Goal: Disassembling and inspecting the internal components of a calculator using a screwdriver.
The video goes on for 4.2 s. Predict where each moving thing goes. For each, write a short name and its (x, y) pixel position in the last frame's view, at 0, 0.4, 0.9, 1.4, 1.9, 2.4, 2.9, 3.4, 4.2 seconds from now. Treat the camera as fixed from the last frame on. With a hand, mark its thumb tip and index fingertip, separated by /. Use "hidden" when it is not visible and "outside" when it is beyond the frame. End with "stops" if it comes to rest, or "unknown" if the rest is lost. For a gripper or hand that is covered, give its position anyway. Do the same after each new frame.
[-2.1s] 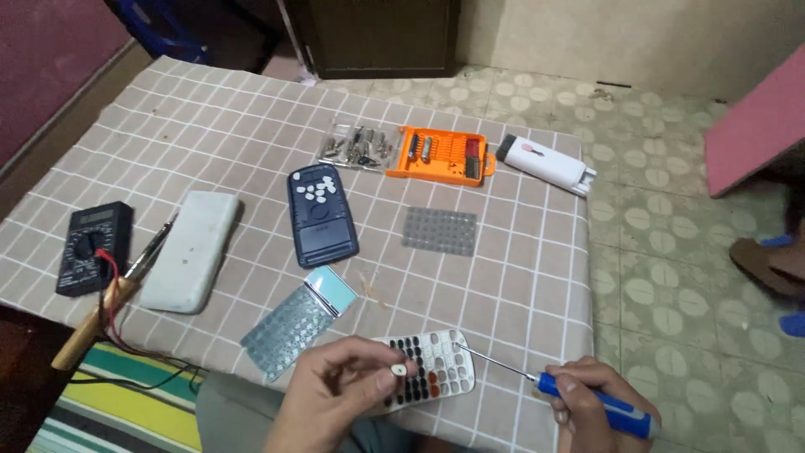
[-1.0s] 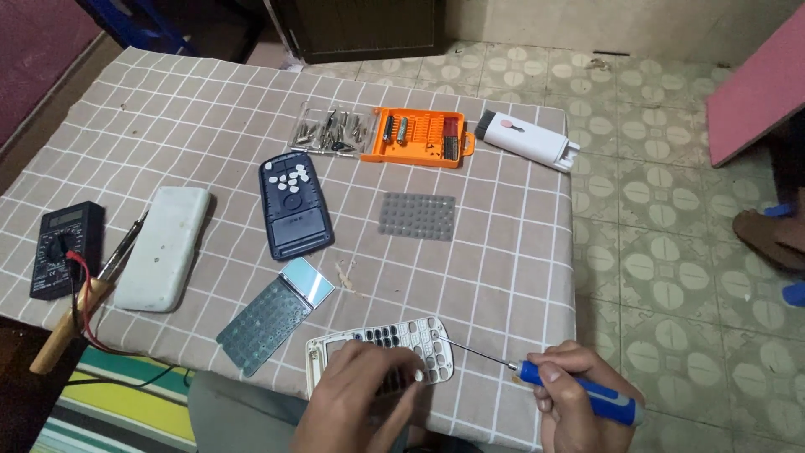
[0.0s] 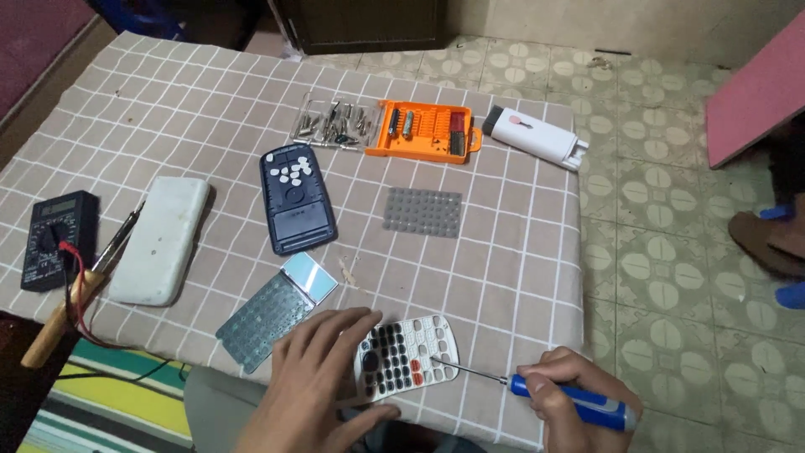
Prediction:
blue-handled screwdriver: (526, 386) (520, 389) (549, 367) (533, 370) (530, 371) (539, 372) (530, 373) (533, 375) (542, 374)
white calculator front shell: (387, 360) (386, 357) (381, 343) stops
small white calculator key: hidden hidden hidden hidden hidden (374, 355) (387, 346) (392, 351) (403, 359)
left hand: (400, 407)/(381, 313) (392, 402)/(385, 313) (301, 280)/(310, 252) (285, 234)/(294, 181) (283, 182)/(294, 179) (372, 367)/(380, 337) (376, 354)/(381, 342) (398, 332)/(408, 306) (401, 366)/(396, 365)
right hand: (536, 377)/(520, 379) (527, 380)/(515, 379) (561, 361)/(540, 354) (547, 354)/(530, 361) (542, 352)/(529, 366) (550, 354)/(534, 359) (543, 361)/(530, 362) (545, 364)/(532, 363) (557, 365)/(541, 368)

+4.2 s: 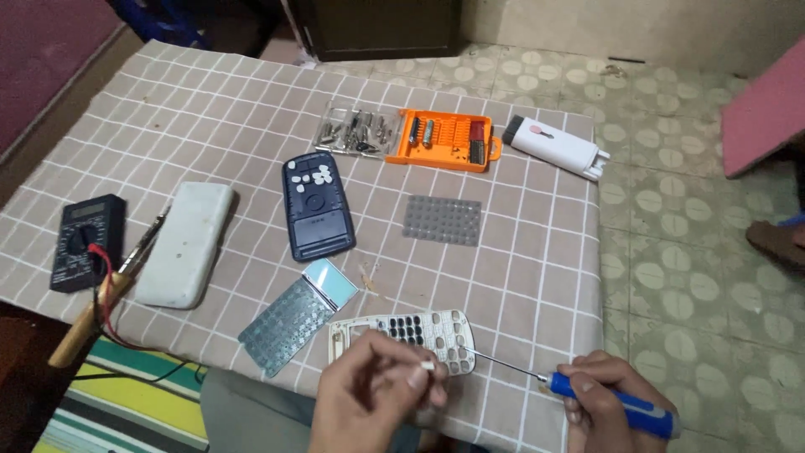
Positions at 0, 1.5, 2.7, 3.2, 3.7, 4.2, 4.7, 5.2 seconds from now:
blue-handled screwdriver: (563, 384) (560, 384) (544, 376) (539, 382) stops
small white calculator key: (428, 365) (442, 344) hidden hidden hidden hidden hidden hidden
small white calculator key: hidden hidden hidden hidden (318, 218) (407, 367) (430, 418) (421, 421)
left hand: (426, 371)/(421, 371) (441, 350)/(441, 338) (362, 300)/(368, 281) (289, 221)/(290, 211) (307, 217)/(321, 220) (398, 373)/(412, 355) (432, 428)/(433, 407) (419, 417)/(428, 414)
right hand: (579, 375)/(563, 378) (576, 375)/(561, 374) (553, 357)/(541, 363) (552, 370)/(536, 367) (556, 362)/(541, 367) (555, 365)/(543, 366) (554, 369)/(539, 369) (557, 372)/(548, 376)

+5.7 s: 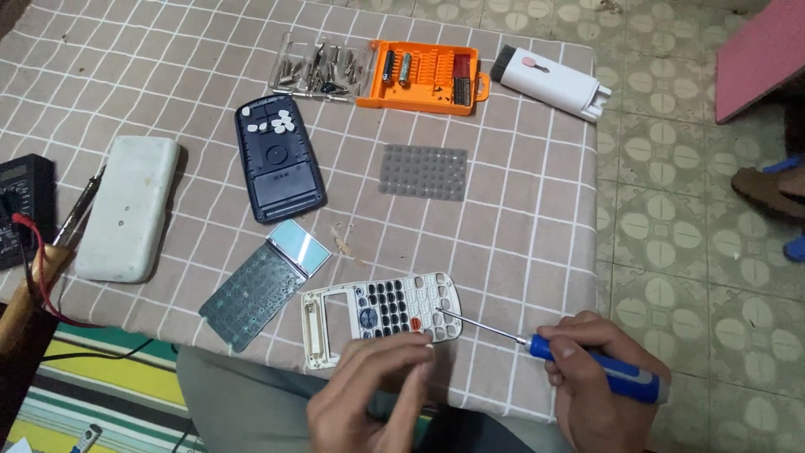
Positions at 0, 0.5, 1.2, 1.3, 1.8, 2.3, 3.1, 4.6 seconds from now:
blue-handled screwdriver: (543, 347) (551, 348) (544, 365) (538, 364) (547, 362) (558, 366) (555, 343) (557, 331)
small white calculator key: (252, 127) (252, 127) (252, 127) (252, 127) (252, 127) (252, 127) (252, 127) (395, 353)
left hand: (429, 362)/(432, 351) (453, 360)/(447, 331) (410, 357)/(378, 289) (410, 355)/(379, 289) (439, 349)/(431, 344) (436, 348)/(437, 346) (229, 212)/(227, 185) (393, 359)/(397, 339)
right hand: (558, 335)/(548, 335) (569, 337)/(552, 338) (554, 353)/(547, 361) (550, 351)/(540, 358) (556, 350)/(551, 357) (574, 356)/(562, 362) (574, 326)/(559, 346) (575, 319)/(564, 330)

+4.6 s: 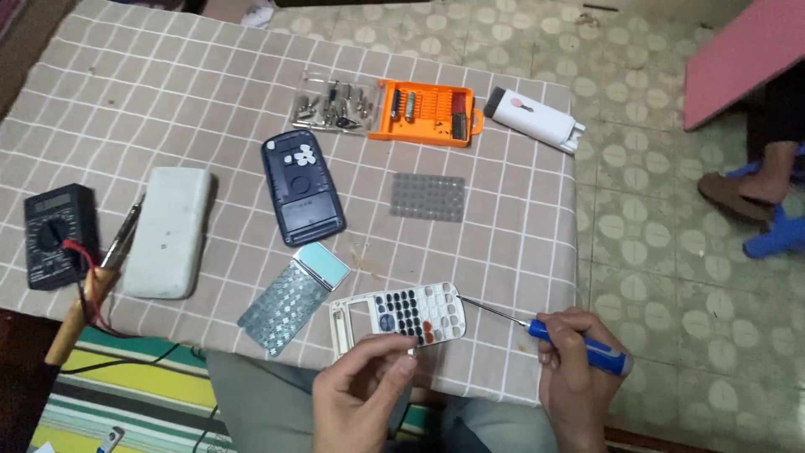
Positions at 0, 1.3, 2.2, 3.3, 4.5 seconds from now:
blue-handled screwdriver: (541, 330) (529, 351) (529, 350) (531, 357) (547, 351)
left hand: (413, 356)/(414, 340) (445, 356)/(440, 330) (446, 358)/(443, 336) (437, 352)/(440, 332) (455, 336)/(458, 324)
right hand: (555, 320)/(547, 329) (537, 339)/(531, 349) (540, 341)/(537, 350) (542, 345)/(537, 353) (560, 342)/(553, 353)

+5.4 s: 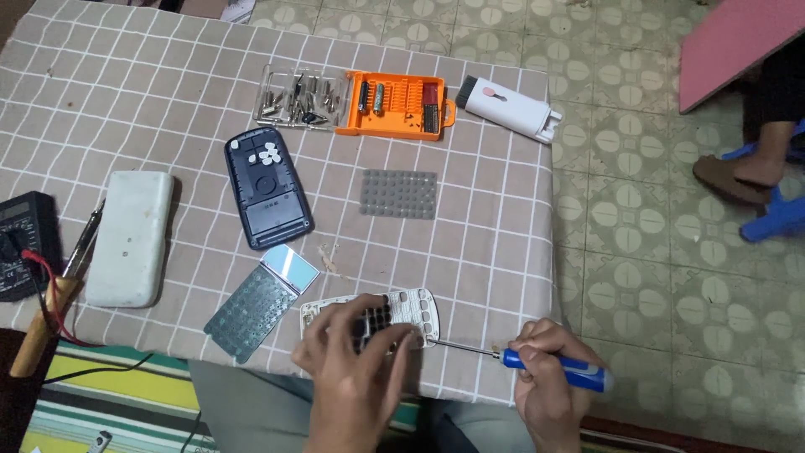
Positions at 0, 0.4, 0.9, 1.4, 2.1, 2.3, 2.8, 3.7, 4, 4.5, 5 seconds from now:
blue-handled screwdriver: (514, 359) (510, 360) (492, 360) (505, 360) (525, 364) (533, 370) (496, 377) (511, 370) stops
left hand: (416, 351)/(403, 324) (411, 349)/(407, 326) (413, 365)/(412, 337) (407, 358)/(403, 342) (421, 360)/(415, 354) (428, 353)/(418, 348) (405, 351)/(402, 349) (434, 417)/(402, 341) (402, 379)/(411, 350) (417, 369)/(413, 361) (412, 384)/(417, 338)
right hand: (527, 349)/(522, 362) (522, 348)/(518, 360) (501, 349)/(494, 360) (514, 346)/(510, 356) (532, 355)/(526, 352) (541, 364)/(534, 357) (502, 369)/(497, 366) (522, 362)/(512, 367) stops

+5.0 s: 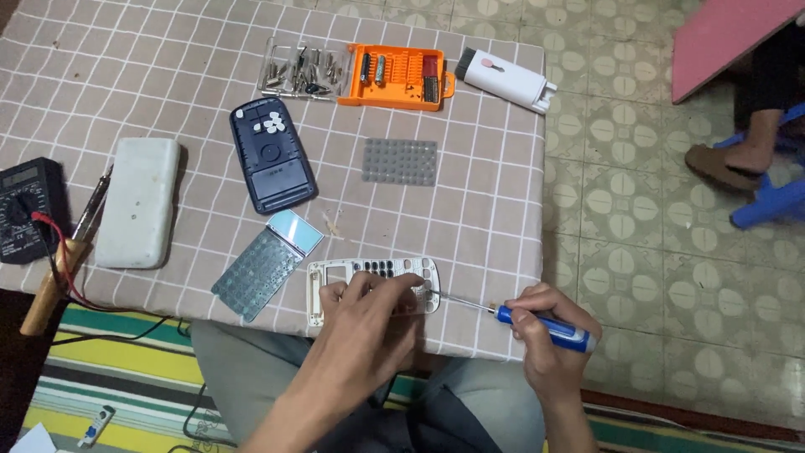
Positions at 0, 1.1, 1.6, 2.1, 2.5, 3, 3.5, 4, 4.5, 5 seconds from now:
blue-handled screwdriver: (508, 315) (509, 311) (513, 311) (512, 310) (508, 310) (523, 311) stops
small white calculator key: (257, 127) (257, 127) (283, 164) (319, 215) (374, 278) hidden hidden hidden hidden hidden
small white calculator key: (239, 113) (239, 113) (239, 113) (239, 113) (239, 113) (239, 113) (239, 113) (239, 113) (261, 143) (291, 182)
left hand: (414, 330)/(419, 286) (255, 180)/(257, 158) (246, 121)/(257, 124) (308, 220)/(323, 216) (366, 280)/(382, 266) (420, 293)/(424, 269) (423, 301)/(433, 284) (230, 168)/(232, 153) (236, 111)/(235, 109) (277, 186)/(287, 187)
right hand: (518, 305)/(509, 313) (518, 303)/(509, 304) (523, 315)/(515, 295) (522, 299)/(514, 308) (519, 299)/(509, 307) (536, 303)/(526, 305) (544, 305)/(532, 307) (538, 305)/(528, 303) stops

